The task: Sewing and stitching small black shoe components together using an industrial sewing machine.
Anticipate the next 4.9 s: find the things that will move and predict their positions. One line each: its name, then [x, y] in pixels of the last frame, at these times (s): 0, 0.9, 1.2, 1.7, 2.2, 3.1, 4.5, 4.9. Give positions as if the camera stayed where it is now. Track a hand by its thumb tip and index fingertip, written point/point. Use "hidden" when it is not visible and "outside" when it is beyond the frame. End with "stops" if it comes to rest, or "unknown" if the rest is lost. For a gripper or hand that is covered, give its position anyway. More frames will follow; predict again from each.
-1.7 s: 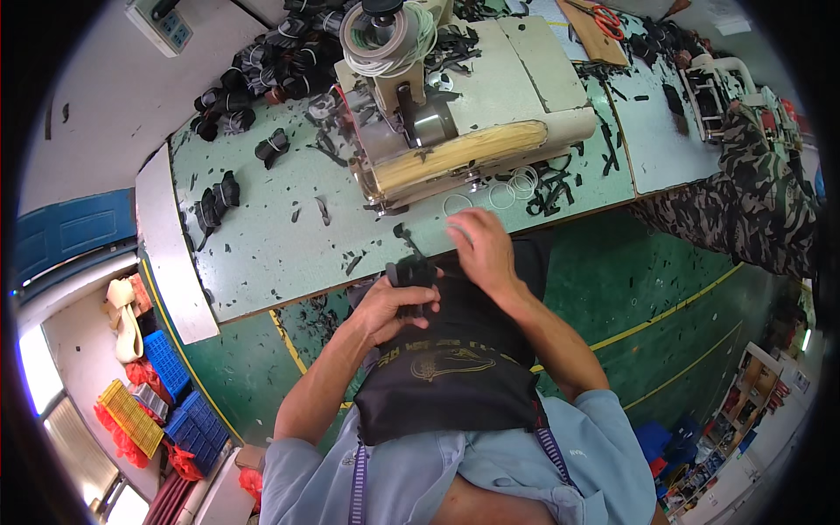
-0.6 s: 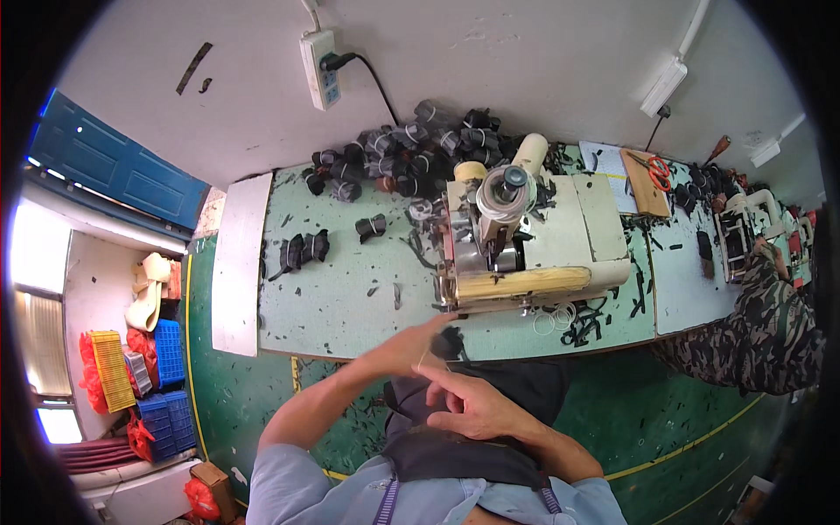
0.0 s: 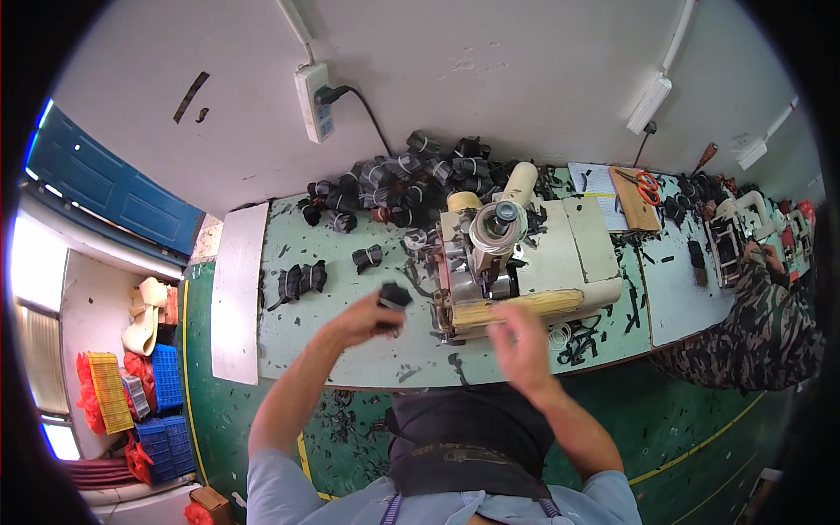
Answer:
bundle of black shoe pieces: [392, 299] [314, 213] stops
bundle of black shoe pieces: [312, 277] [312, 277] [312, 277] [369, 302] [419, 375] [391, 399] [446, 380] [469, 385]
left hand: [403, 319]/[405, 301] [309, 228]/[309, 212] [287, 284]/[287, 258] [377, 303]/[373, 292] [431, 351]/[453, 355] [425, 395]/[430, 359] [442, 400]/[463, 389] [442, 390]/[459, 380]
right hand: [495, 329]/[496, 311] [549, 262]/[549, 255] [548, 264]/[547, 257] [551, 263]/[550, 257] [445, 363]/[444, 355] [421, 390]/[425, 383] [479, 358]/[474, 347] [505, 345]/[507, 344]

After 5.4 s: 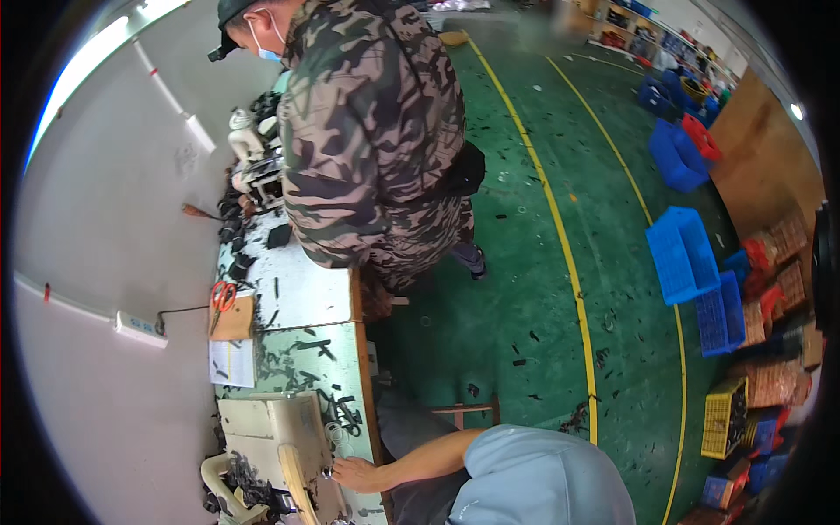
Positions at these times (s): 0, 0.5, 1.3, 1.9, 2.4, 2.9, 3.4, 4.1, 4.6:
bundle of black shoe pieces: [366, 523] outside outside outside outside outside outside outside outside
left hand: outside outside/[365, 520] outside outside outside outside outside outside outside
right hand: [347, 483]/[338, 478] outside outside outside outside outside outside outside outside

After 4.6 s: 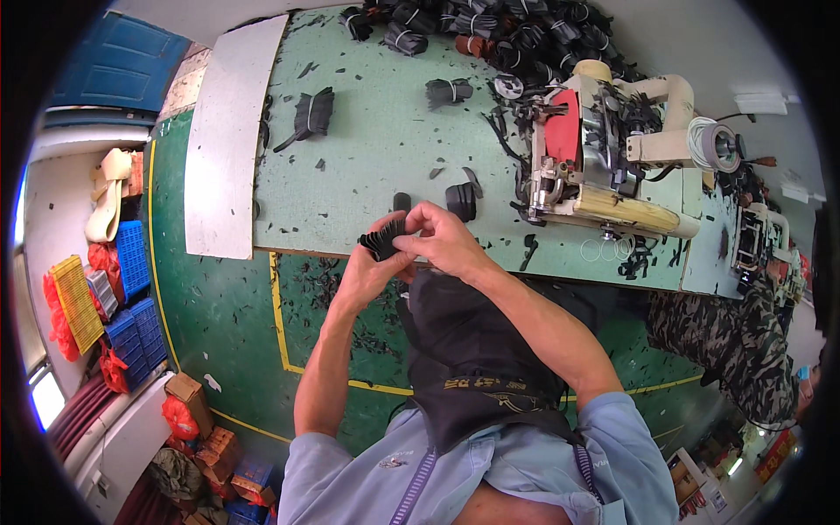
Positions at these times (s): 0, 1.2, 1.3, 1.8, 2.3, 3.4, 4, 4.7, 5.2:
bundle of black shoe pieces: [385, 241] [389, 249] [387, 250] [355, 259] [378, 262] [385, 271] [350, 269] [399, 249] [429, 245]
thin stack of black shoe pieces: [402, 203] [402, 203] [402, 203] [402, 203] [402, 203] [402, 203] [405, 230] [405, 210] [405, 210]
left hand: [411, 247]/[404, 221] [406, 254]/[414, 255] [403, 256]/[412, 256] [370, 262]/[377, 259] [398, 270]/[408, 267] [410, 282]/[416, 281] [381, 262]/[383, 264] [426, 267]/[415, 226] [439, 266]/[432, 239]
right hand: [397, 242]/[408, 231] [418, 244]/[426, 237] [415, 249]/[420, 239] [470, 200]/[473, 176] [408, 255]/[404, 246] [405, 267]/[399, 259] [408, 226]/[412, 215] [404, 263]/[422, 250] [436, 252]/[446, 249]

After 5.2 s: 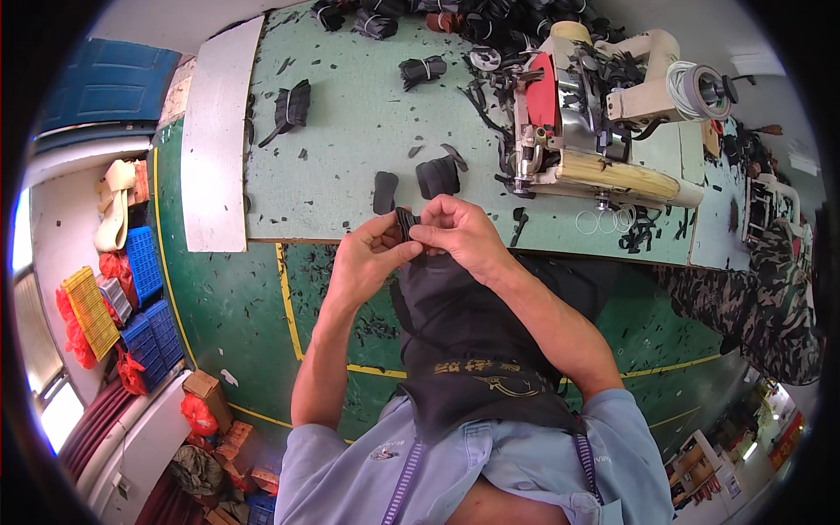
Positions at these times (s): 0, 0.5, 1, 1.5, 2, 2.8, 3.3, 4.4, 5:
bundle of black shoe pieces: [407, 224] [417, 228] [430, 234] [432, 232] [492, 216] [560, 191] [547, 153] [563, 147] [569, 150]
left hand: [417, 244]/[412, 218] [421, 249]/[414, 236] [431, 253]/[423, 240] [424, 231]/[420, 223] [477, 217]/[476, 214] [557, 194]/[557, 177] [546, 143]/[539, 146] [564, 136]/[551, 143] [568, 140]/[554, 146]
right hand: [413, 230]/[423, 227] [426, 238]/[434, 229] [435, 243]/[442, 227] [458, 231]/[447, 216] [502, 225]/[503, 209] [575, 194]/[575, 178] [592, 191]/[597, 179] [604, 160]/[602, 149] [606, 160]/[604, 148]

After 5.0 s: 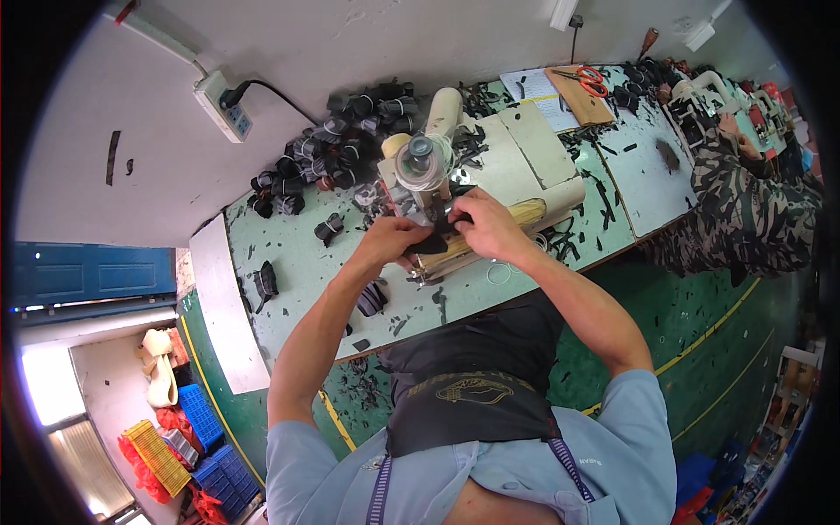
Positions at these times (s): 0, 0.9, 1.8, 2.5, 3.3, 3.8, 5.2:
bundle of black shoe pieces: [429, 239] [418, 244] [421, 237] [452, 220] [427, 238] [412, 249] [431, 243]
left hand: [424, 233]/[423, 241] [413, 236]/[411, 246] [417, 230]/[415, 241] [428, 223]/[425, 220] [403, 263]/[399, 234] [412, 245]/[414, 246] [428, 232]/[425, 237]
right hand: [461, 227]/[455, 219] [468, 232]/[465, 224] [464, 224]/[460, 215] [466, 228]/[462, 219] [406, 253]/[392, 246] [462, 229]/[461, 223] [459, 226]/[453, 216]

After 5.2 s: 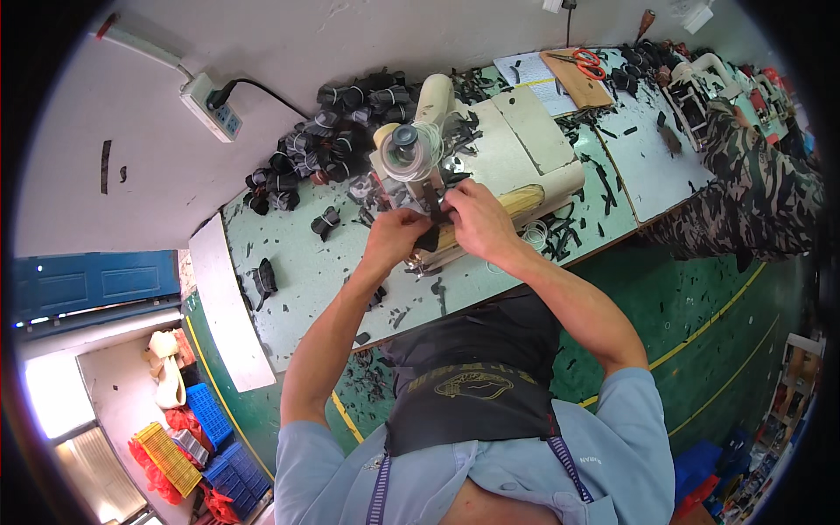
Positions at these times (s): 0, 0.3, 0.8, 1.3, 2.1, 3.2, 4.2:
bundle of black shoe pieces: [428, 234] [416, 234] [419, 232] [417, 234] [438, 214] [519, 149] [515, 164]
left hand: [425, 223]/[423, 227] [417, 223]/[417, 223] [418, 222]/[416, 219] [413, 231]/[411, 228] [419, 223]/[417, 212] [325, 318]/[322, 314] [374, 300]/[365, 295]
right hand: [457, 215]/[449, 206] [468, 217]/[462, 204] [468, 219]/[459, 212] [470, 219]/[461, 201] [461, 218]/[450, 203] [527, 158]/[533, 137] [377, 292]/[383, 272]

